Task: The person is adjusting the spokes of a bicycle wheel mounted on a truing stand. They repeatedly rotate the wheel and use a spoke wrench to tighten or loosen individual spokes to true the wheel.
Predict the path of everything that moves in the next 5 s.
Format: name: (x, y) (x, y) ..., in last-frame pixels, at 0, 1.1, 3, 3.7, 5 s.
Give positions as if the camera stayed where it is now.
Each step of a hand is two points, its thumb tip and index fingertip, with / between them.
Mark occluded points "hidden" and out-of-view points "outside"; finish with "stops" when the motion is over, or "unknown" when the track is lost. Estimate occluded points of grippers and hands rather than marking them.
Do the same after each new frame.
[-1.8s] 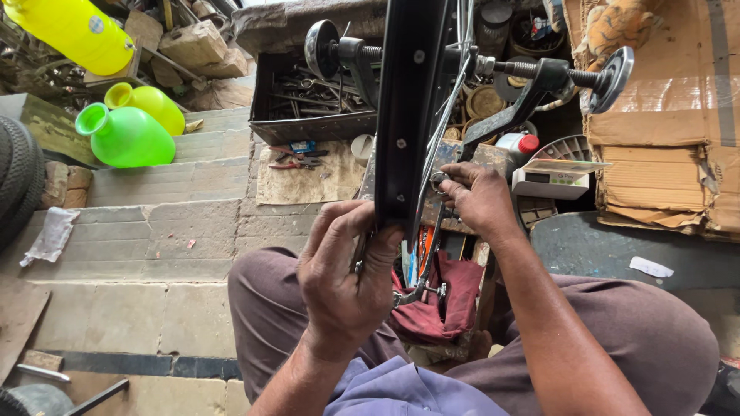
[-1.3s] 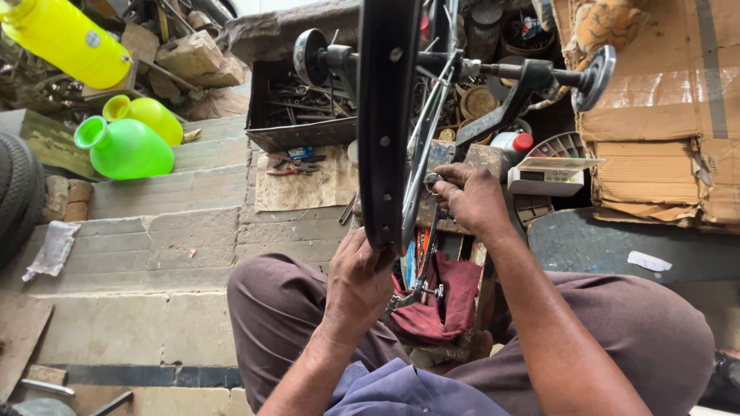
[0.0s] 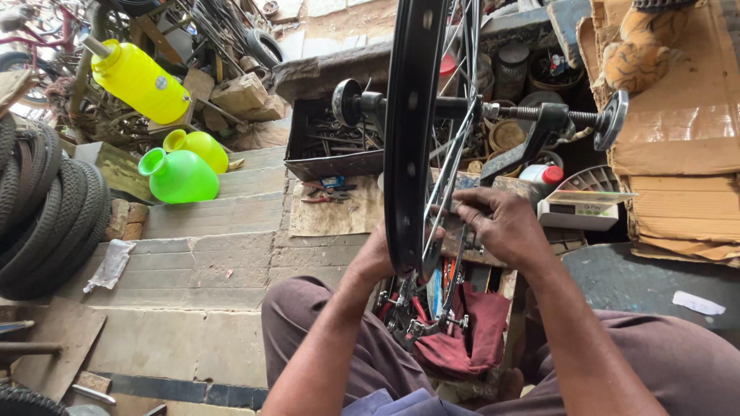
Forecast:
black bicycle wheel with spokes: (425, 121) (421, 128) (435, 137) (465, 134) (453, 145)
left hand: (440, 236)/(441, 215) (440, 210)/(443, 182) (400, 217)/(403, 220) (384, 262)/(383, 264) (407, 269)/(401, 249)
right hand: (461, 215)/(454, 197) (441, 210)/(441, 192) (466, 211)/(465, 196) (458, 215)/(465, 207) (463, 213)/(465, 221)

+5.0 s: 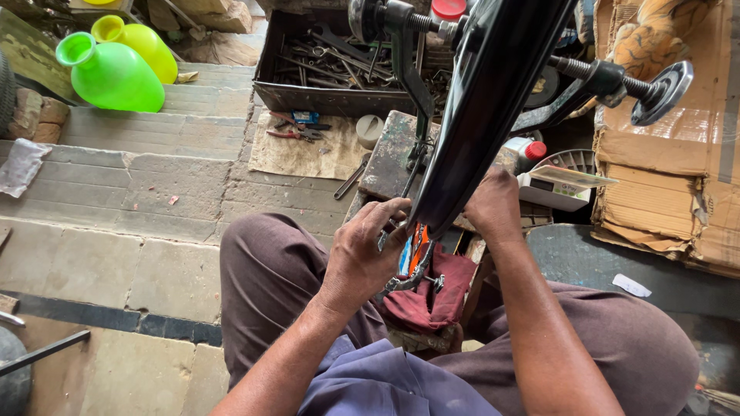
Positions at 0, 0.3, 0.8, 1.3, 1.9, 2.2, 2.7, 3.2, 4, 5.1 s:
black bicycle wheel with spokes: (491, 98) (491, 104) (488, 105) (489, 108) (489, 108) (490, 109) (489, 111) (490, 115) stops

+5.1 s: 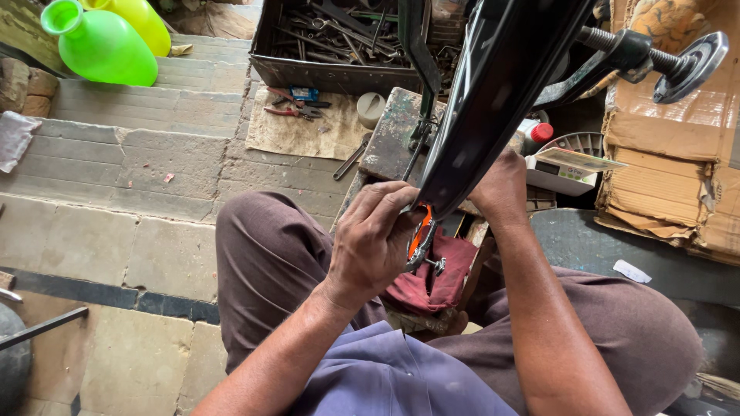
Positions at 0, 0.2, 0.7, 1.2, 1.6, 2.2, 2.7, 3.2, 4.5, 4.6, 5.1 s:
black bicycle wheel with spokes: (503, 92) (503, 93) (498, 95) (495, 94) (514, 37) (521, 7) (505, 22) (510, 40) outside outside (510, 21)
left hand: (422, 208)/(417, 185) (435, 205)/(425, 180) (441, 194)/(430, 173) (437, 196)/(428, 175) (434, 192)/(423, 174) (442, 205)/(442, 186) (434, 213)/(436, 195) (444, 202)/(444, 183) (508, 103)/(504, 28) (535, 50)/outside (391, 106)/(458, 147)
right hand: (464, 163)/(469, 166) (466, 162)/(471, 167) (469, 160)/(473, 169) (458, 154)/(458, 152) (444, 182)/(450, 176) (449, 166)/(439, 155) (438, 167)/(434, 154) (459, 157)/(458, 142) (480, 148)/(482, 137) (478, 150)/(480, 141) (476, 156)/(474, 145)

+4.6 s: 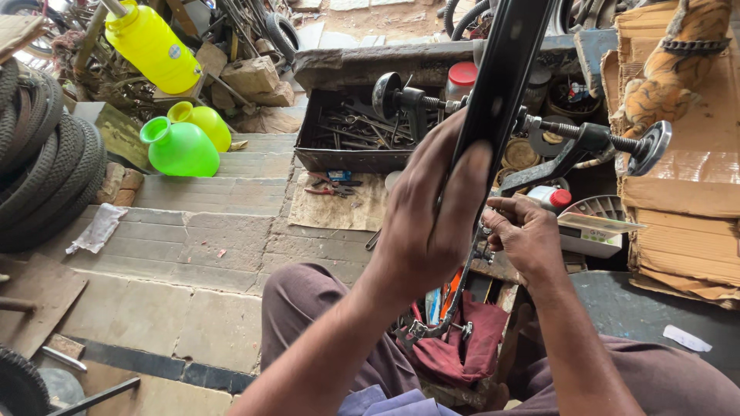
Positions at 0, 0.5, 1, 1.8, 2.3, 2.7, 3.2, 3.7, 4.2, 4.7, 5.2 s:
black bicycle wheel with spokes: (495, 110) (486, 118) (495, 121) (494, 115) (493, 114) (495, 115) (496, 116) (489, 133) (486, 141) (487, 144) (484, 148)
left hand: (478, 160)/(478, 108) (396, 187)/(459, 215) (386, 265)/(384, 264) (398, 266)/(399, 268) (399, 267)/(401, 270) (400, 266)/(401, 269) (400, 265)/(401, 267) (403, 266)/(402, 266) (403, 265)/(403, 267) (404, 264)/(404, 266) (410, 264)/(409, 265)
right hand: (486, 213)/(487, 204) (486, 217)/(484, 207) (484, 223)/(481, 212) (478, 227)/(482, 213) (477, 226)/(478, 213) (476, 225)/(477, 213) (478, 226)/(478, 213) (479, 223)/(477, 210) (478, 223)/(477, 210) (484, 228)/(476, 208) (485, 229)/(476, 208)

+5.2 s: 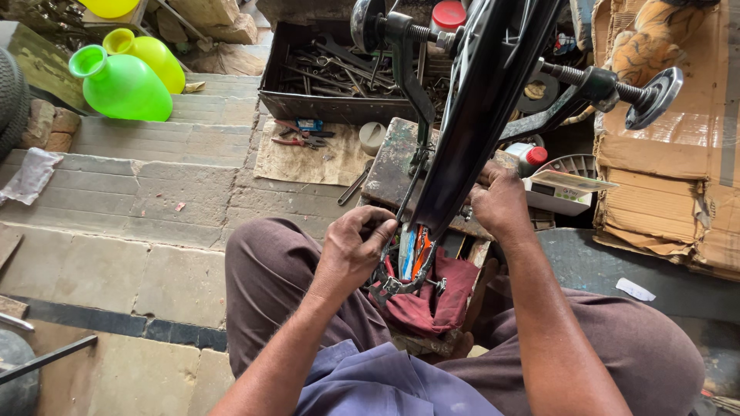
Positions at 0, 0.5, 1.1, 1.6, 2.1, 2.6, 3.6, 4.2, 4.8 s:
left hand: (395, 222)/(393, 223) (404, 228)/(403, 213) (406, 228)/(404, 213) (405, 229)/(404, 213) (406, 230)/(405, 212) (411, 230)/(410, 213) (419, 233)/(413, 211) stops

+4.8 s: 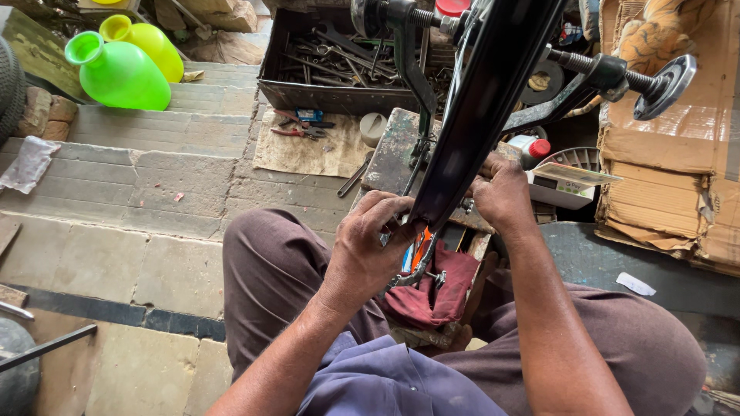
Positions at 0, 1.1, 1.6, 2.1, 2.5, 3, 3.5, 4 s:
black bicycle wheel with spokes: (483, 95) (482, 98) (478, 103) (475, 114) (458, 117) (438, 113) (455, 97) (461, 80)
small round metal spoke wrench: hidden hidden hidden (460, 171) (459, 172) (457, 170) (441, 177) (438, 182)
left hand: (424, 228)/(419, 205) (419, 226)/(419, 202) (425, 225)/(420, 200) (432, 210)/(422, 194) (432, 212)/(423, 195) (424, 227)/(425, 214) (425, 230)/(430, 214) (427, 226)/(431, 216)
right hand: (470, 180)/(462, 160) (469, 179)/(462, 161) (465, 178)/(461, 159) (464, 175)/(464, 157) (465, 177)/(464, 159) (463, 174)/(463, 158) (440, 178)/(450, 157) (441, 182)/(448, 159)

